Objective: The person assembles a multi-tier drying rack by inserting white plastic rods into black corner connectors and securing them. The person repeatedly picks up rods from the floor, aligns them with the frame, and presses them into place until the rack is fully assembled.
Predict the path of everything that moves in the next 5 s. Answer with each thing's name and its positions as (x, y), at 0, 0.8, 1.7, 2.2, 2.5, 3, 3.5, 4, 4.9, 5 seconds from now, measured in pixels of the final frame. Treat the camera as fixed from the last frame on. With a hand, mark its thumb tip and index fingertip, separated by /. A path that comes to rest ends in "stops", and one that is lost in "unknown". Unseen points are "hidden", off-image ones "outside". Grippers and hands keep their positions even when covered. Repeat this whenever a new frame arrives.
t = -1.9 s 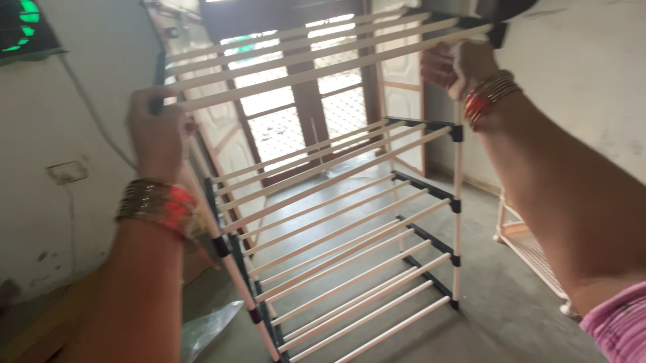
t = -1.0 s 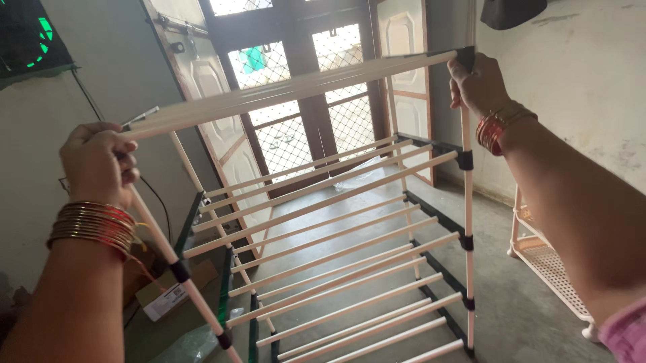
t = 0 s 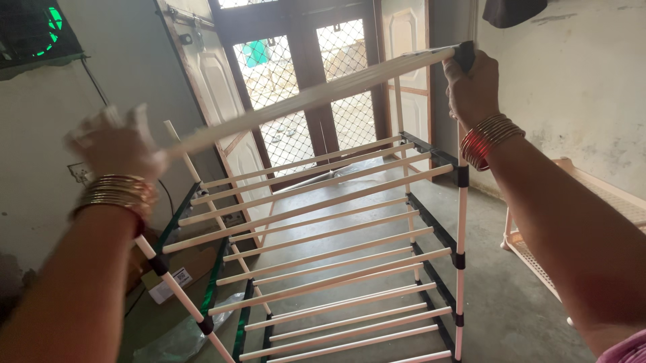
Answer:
white rod shelf with black end brackets: (308, 98) (314, 127) (284, 106) (291, 124) (284, 116) (286, 133) (290, 135) (295, 105) (280, 84) (275, 85)
multi-tier white and black rack frame: (323, 270) (351, 272) (351, 265) (352, 264) (353, 266) (348, 268) (339, 270) (337, 268) (339, 276) (337, 275)
left hand: (163, 154)/(140, 112) (459, 63)/(462, 50) (464, 65)/(442, 45) (461, 70)/(440, 42) (453, 74)/(443, 50) (438, 67)/(441, 54) (349, 85)/(355, 99) (273, 91)/(286, 97) (280, 62)/(290, 68) (279, 64)/(289, 69)
right hand: (446, 56)/(447, 68) (443, 62)/(446, 67) (482, 54)/(451, 70) (481, 54)/(456, 73) (481, 56)/(457, 78) (467, 43)/(451, 49) (462, 39)/(445, 43) (466, 39)/(452, 40) (481, 30)/(474, 31) (482, 31)/(474, 32)

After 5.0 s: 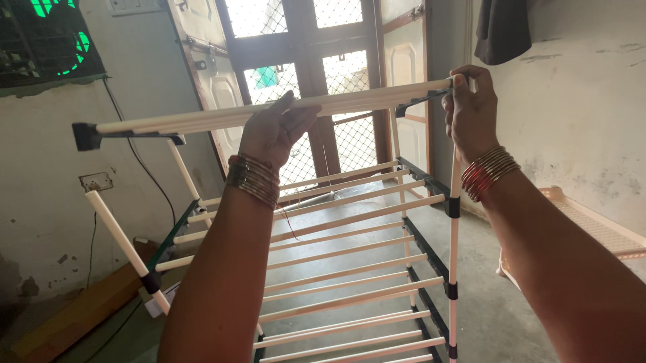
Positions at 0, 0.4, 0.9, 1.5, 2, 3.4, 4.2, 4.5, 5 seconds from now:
white rod shelf with black end brackets: (283, 113) (293, 151) (299, 151) (325, 154) (349, 151) (316, 123) (305, 98) (306, 97) (293, 77)
multi-tier white and black rack frame: (331, 282) (326, 280) (325, 286) (323, 288) (345, 280) (378, 289) (364, 277) (359, 286) (356, 294)
left hand: (287, 96)/(295, 99) (286, 130)/(294, 130) (270, 147)/(280, 148) (248, 242)/(193, 228) (337, 195)/(312, 183) (360, 97)/(368, 100) (347, 98)/(342, 88) (338, 97)/(334, 85) (339, 84)/(342, 93)
right hand: (457, 76)/(451, 76) (448, 72)/(443, 82) (447, 71)/(445, 87) (435, 77)/(434, 90) (408, 94)/(411, 97) (402, 130)/(403, 104) (411, 151)/(418, 168) (420, 157)/(417, 167) (440, 101)/(437, 101)

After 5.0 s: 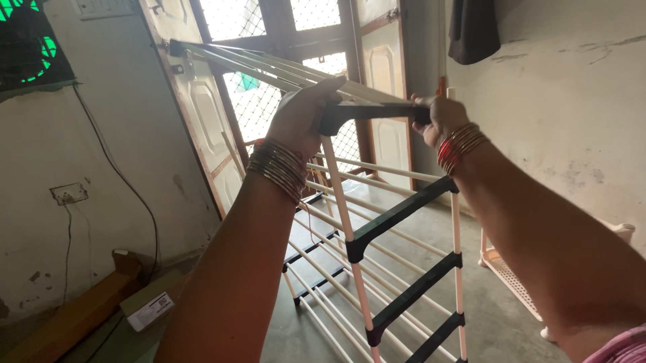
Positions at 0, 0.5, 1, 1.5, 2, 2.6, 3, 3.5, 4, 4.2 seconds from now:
white rod shelf with black end brackets: (288, 76) (307, 59) (333, 81) (331, 67) (337, 87) (342, 99) (327, 97) (322, 113) stops
multi-tier white and black rack frame: (358, 270) (357, 269) (357, 269) (358, 272) (359, 273) (359, 274) (347, 281) (351, 289) stops
left hand: (335, 78)/(337, 88) (324, 87)/(333, 92) (337, 86)/(343, 96) (336, 85)/(341, 96) (327, 90)/(332, 98) (322, 91)/(328, 97) (288, 98)/(295, 107) (286, 112)/(293, 121) (294, 96)/(298, 111) (293, 102)/(291, 99)
right hand: (420, 97)/(417, 97) (440, 51)/(434, 36) (454, 82)/(450, 67) (450, 90)/(451, 75) (445, 93)/(444, 86) (451, 88)/(446, 95) (434, 94)/(435, 99) (435, 85)/(439, 116) (439, 85)/(429, 97) (440, 85)/(428, 98)

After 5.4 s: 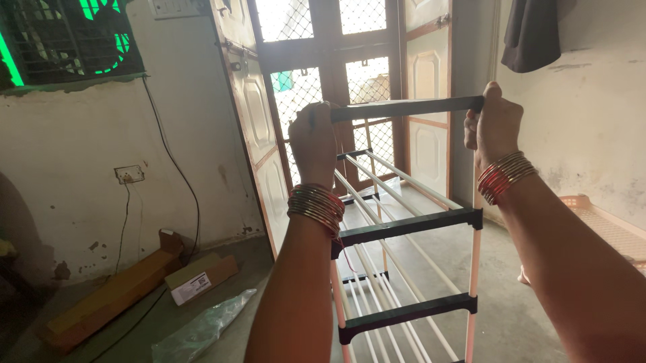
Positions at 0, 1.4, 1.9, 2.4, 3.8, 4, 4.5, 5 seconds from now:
white rod shelf with black end brackets: (371, 111) (365, 112) (371, 110) (371, 113) (365, 106) (363, 108) stops
multi-tier white and black rack frame: (386, 282) (382, 285) (384, 282) (384, 283) (396, 262) (394, 261) (395, 266) (395, 270)
left hand: (323, 105)/(337, 108) (312, 111)/(328, 110) (322, 108)/(335, 111) (326, 104)/(337, 111) (471, 117)/(469, 102) (468, 119)/(468, 108) (467, 125)/(466, 110) (480, 125)/(482, 103)
right hand: (492, 81)/(480, 110) (484, 79)/(473, 102) (493, 78)/(482, 107) (492, 86)/(492, 115) (479, 118)/(467, 132) (471, 122)/(457, 122) (471, 122)/(454, 120) (466, 125)/(456, 124)

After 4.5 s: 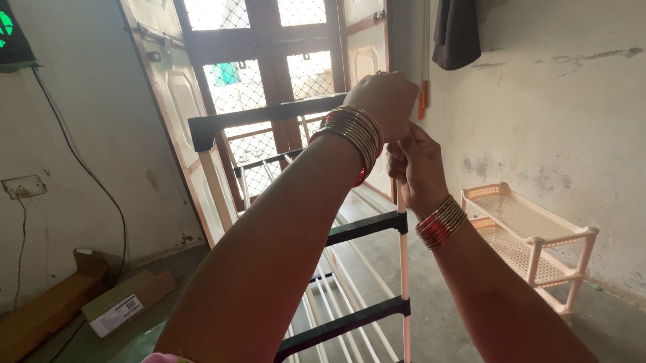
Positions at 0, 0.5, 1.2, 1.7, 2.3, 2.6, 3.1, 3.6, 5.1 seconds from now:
multi-tier white and black rack frame: (331, 287) (331, 292) (329, 293) (329, 294) (331, 294) (332, 294) (329, 296) (336, 298) (308, 292)
left hand: (400, 126)/(399, 108) (413, 126)/(414, 101) (401, 123)/(405, 105) (410, 125)/(413, 105) (407, 132)/(405, 109) (410, 120)/(426, 88) (405, 134)/(412, 107) (417, 110)/(417, 52) (198, 91)/(185, 99)
right hand: (403, 123)/(386, 120) (399, 127)/(389, 125) (399, 125)/(386, 116) (406, 123)/(393, 128) (419, 115)/(402, 133) (410, 112)/(405, 134) (407, 126)/(402, 138) (425, 63)/(419, 79) (313, 115)/(343, 132)

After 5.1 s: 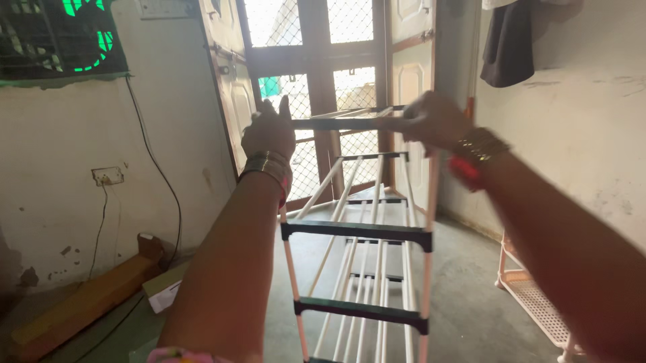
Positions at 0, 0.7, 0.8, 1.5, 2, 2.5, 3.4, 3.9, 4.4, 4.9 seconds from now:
white rod shelf with black end brackets: (355, 120) (347, 99) (334, 95) (362, 105) (363, 112) (380, 108) (363, 115) stops
multi-tier white and black rack frame: (363, 277) (363, 244) (353, 243) (362, 231) (375, 231) (385, 232) (372, 237) (364, 245) stops
left hand: (287, 101)/(272, 107) (364, 157)/(358, 154) (346, 147)/(345, 143) (310, 165)/(310, 182) (268, 164)/(270, 175) (382, 188)/(350, 182) (385, 186)/(378, 198) (402, 147)/(390, 148) (448, 157)/(440, 152) (426, 144)/(438, 144)
right hand: (382, 124)/(405, 139) (319, 94)/(343, 99) (324, 90)/(337, 91) (393, 113)/(400, 104) (445, 120)/(466, 114) (486, 115)/(498, 114) (431, 138)/(445, 120) (411, 131)/(429, 140) (415, 120)/(434, 140) (416, 123)/(427, 131)

